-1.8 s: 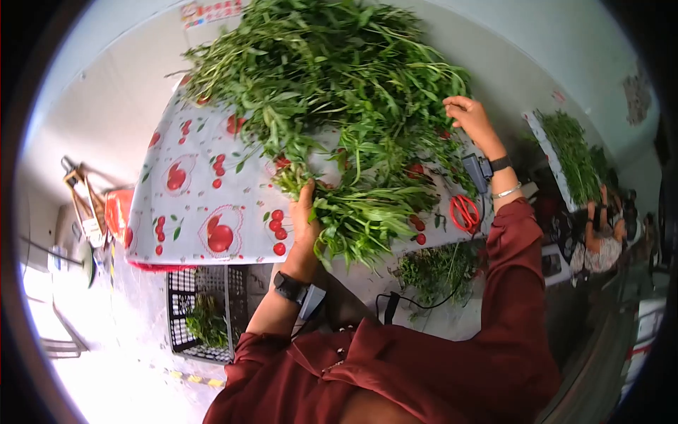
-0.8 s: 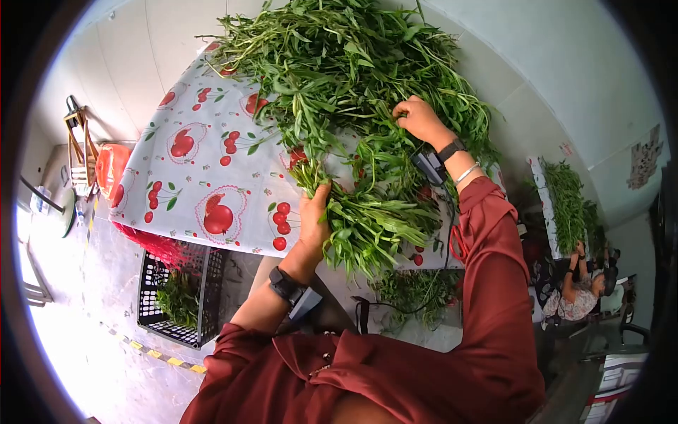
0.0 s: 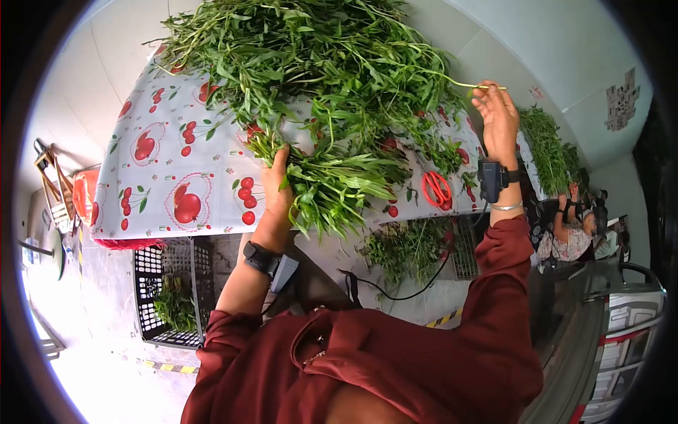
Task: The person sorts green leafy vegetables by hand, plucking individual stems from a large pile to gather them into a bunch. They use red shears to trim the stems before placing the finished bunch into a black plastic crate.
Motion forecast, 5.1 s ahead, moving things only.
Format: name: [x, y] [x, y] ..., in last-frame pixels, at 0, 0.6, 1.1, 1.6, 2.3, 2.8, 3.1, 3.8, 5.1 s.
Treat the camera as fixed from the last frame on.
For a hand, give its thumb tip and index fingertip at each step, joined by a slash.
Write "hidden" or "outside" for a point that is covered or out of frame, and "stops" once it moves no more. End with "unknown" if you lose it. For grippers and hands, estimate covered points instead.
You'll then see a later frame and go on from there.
long green stem: [458, 83] [489, 98] [362, 81] [297, 106] [302, 125] [297, 136] hidden hidden hidden
left hand: [285, 148]/[290, 148] [287, 146]/[299, 150] [297, 149]/[299, 146] [299, 146]/[302, 138] [302, 148]/[302, 140] [300, 148]/[301, 142] [292, 146]/[296, 141] [292, 145]/[299, 147] [285, 144]/[294, 157]
right hand: [494, 88]/[485, 82] [534, 91]/[524, 84] [381, 39]/[374, 47] [300, 76]/[299, 84] [291, 108]/[298, 116] [291, 126]/[304, 135] [305, 120]/[303, 121] [431, 182]/[434, 175] [366, 131]/[380, 131]

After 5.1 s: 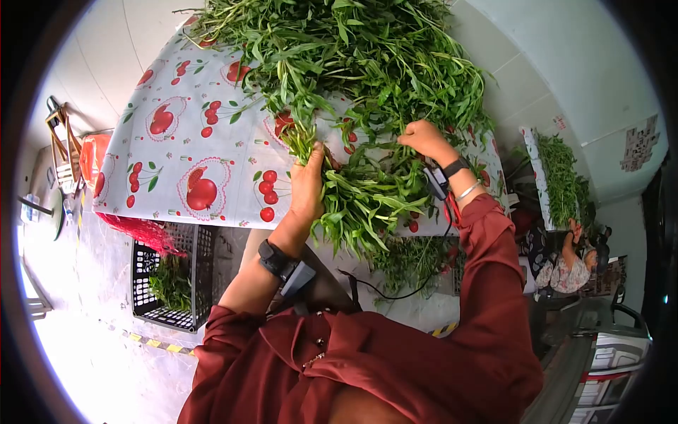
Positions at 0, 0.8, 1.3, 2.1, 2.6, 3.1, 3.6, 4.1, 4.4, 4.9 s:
bunch of leafy greens: [350, 194] [354, 198] [352, 196] [354, 188] [354, 189] [353, 190] [358, 194] [354, 194] [364, 202] [363, 204]
red shears: [450, 210] [450, 210] [450, 210] [450, 210] [450, 210] [450, 210] [455, 207] [459, 207] [473, 192] [407, 169]
leafy green stem: [390, 144] [450, 153] [359, 154] hidden hidden hidden hidden hidden hidden hidden
left hand: [318, 143]/[325, 157] [325, 144]/[328, 154] [330, 145]/[335, 146] [317, 143]/[327, 147] [320, 144]/[328, 147] [317, 143]/[326, 149] [321, 143]/[329, 150] [325, 146]/[330, 148] [342, 153]/[347, 154] [344, 158]/[347, 156]
right hand: [398, 139]/[412, 142] [448, 151]/[442, 153] [377, 169]/[380, 166] [432, 166]/[432, 158] [458, 202]/[462, 196] [467, 195]/[465, 194] [458, 202]/[460, 199] [462, 209]/[462, 205] [469, 204]/[469, 195] [404, 185]/[414, 176]

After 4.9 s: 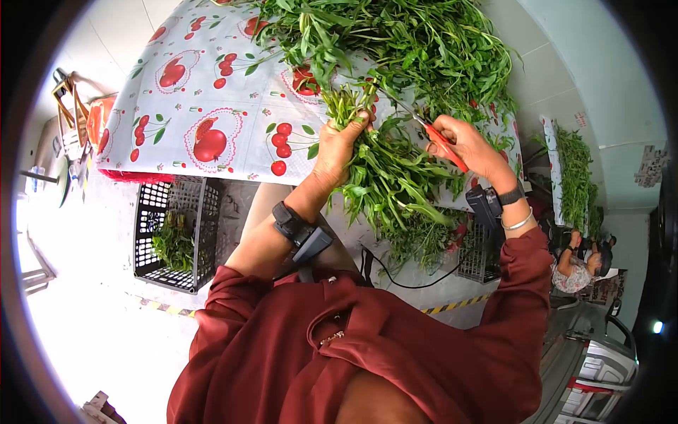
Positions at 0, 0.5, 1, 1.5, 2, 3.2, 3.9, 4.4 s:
red shears: [432, 132] [429, 130] [459, 168] [444, 152] [488, 176] [462, 179] [452, 162] [450, 162]
left hand: [366, 115]/[369, 113] [366, 115]/[368, 117] [344, 104]/[352, 115] [349, 106]/[355, 117] [351, 106]/[358, 117] [351, 106]/[357, 117] [348, 107]/[354, 117] [346, 106]/[353, 116]
right hand: [427, 148]/[437, 142] [424, 132]/[429, 137] [453, 163]/[453, 164] [445, 154]/[444, 156] [486, 168]/[484, 177] [466, 177]/[471, 181] [460, 172]/[466, 166] [464, 174]/[470, 169]

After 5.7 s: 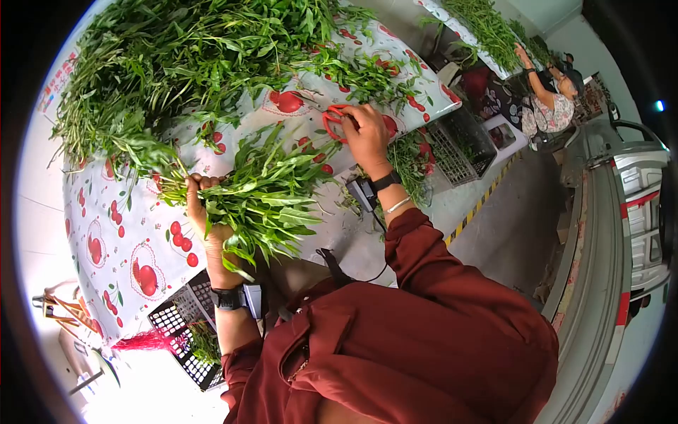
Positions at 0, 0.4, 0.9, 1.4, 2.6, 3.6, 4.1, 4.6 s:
small heap of leaf scraps: [371, 81] [371, 81] [371, 81] [380, 68] [304, 71] stops
right hand: [345, 119]/[347, 113] [350, 115]/[349, 108] [359, 83]/[375, 60] [407, 61]/[405, 63] [399, 57]/[397, 53] [370, 68]/[371, 66] [352, 66]/[348, 55] [373, 48]/[373, 48]

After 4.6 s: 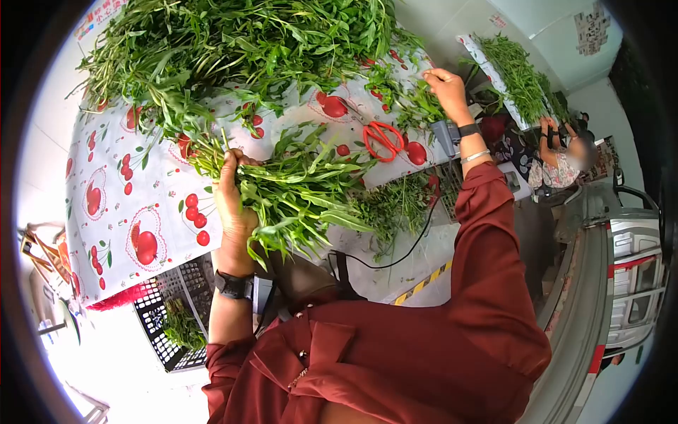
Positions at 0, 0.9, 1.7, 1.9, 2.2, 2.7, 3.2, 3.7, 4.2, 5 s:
thin curved green stem: hidden hidden hidden hidden hidden [377, 79] [395, 54] [400, 28] [300, 81] [275, 165]
small heap of leaf scraps: [417, 105] [394, 91] [386, 119] [408, 109] [418, 102] [412, 97] stops
left hand: [227, 153]/[240, 159] [229, 154]/[240, 159] [228, 154]/[239, 155] [228, 154]/[239, 157] [229, 153]/[241, 158] [229, 153]/[239, 160] [227, 154]/[240, 160] [236, 154]/[241, 158] [241, 155]/[248, 148] [252, 154]/[256, 151]
right hand: [424, 78]/[422, 78] [405, 96]/[409, 75] [402, 107]/[403, 86] [422, 118]/[432, 98] [428, 115]/[448, 98] [384, 87]/[385, 82] [433, 67]/[432, 67] [433, 41]/[433, 36] [337, 85]/[333, 78] [303, 166]/[297, 160]

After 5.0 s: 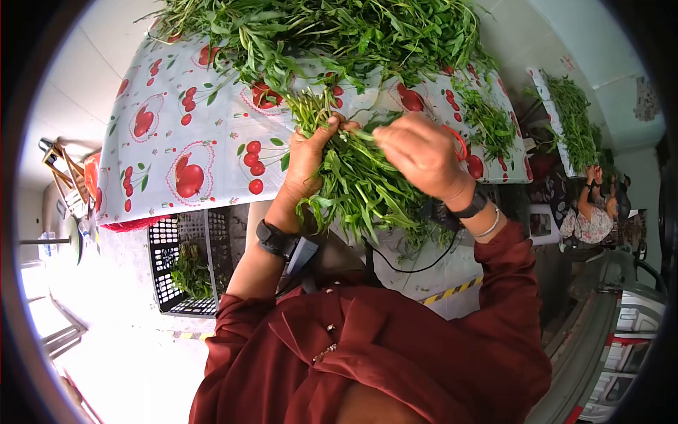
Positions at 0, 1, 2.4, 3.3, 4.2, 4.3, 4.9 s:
thin curved green stem: [362, 134] [335, 83] hidden hidden hidden hidden hidden
leafy green sprig: hidden hidden hidden [370, 13] [385, 101] [368, 118] [355, 144]
right hand: [387, 143]/[386, 135] [361, 76]/[345, 65] [477, 84]/[474, 82] [372, 8]/[382, 15] [404, 125]/[415, 127] [388, 138]/[400, 139] [370, 157]/[375, 153]

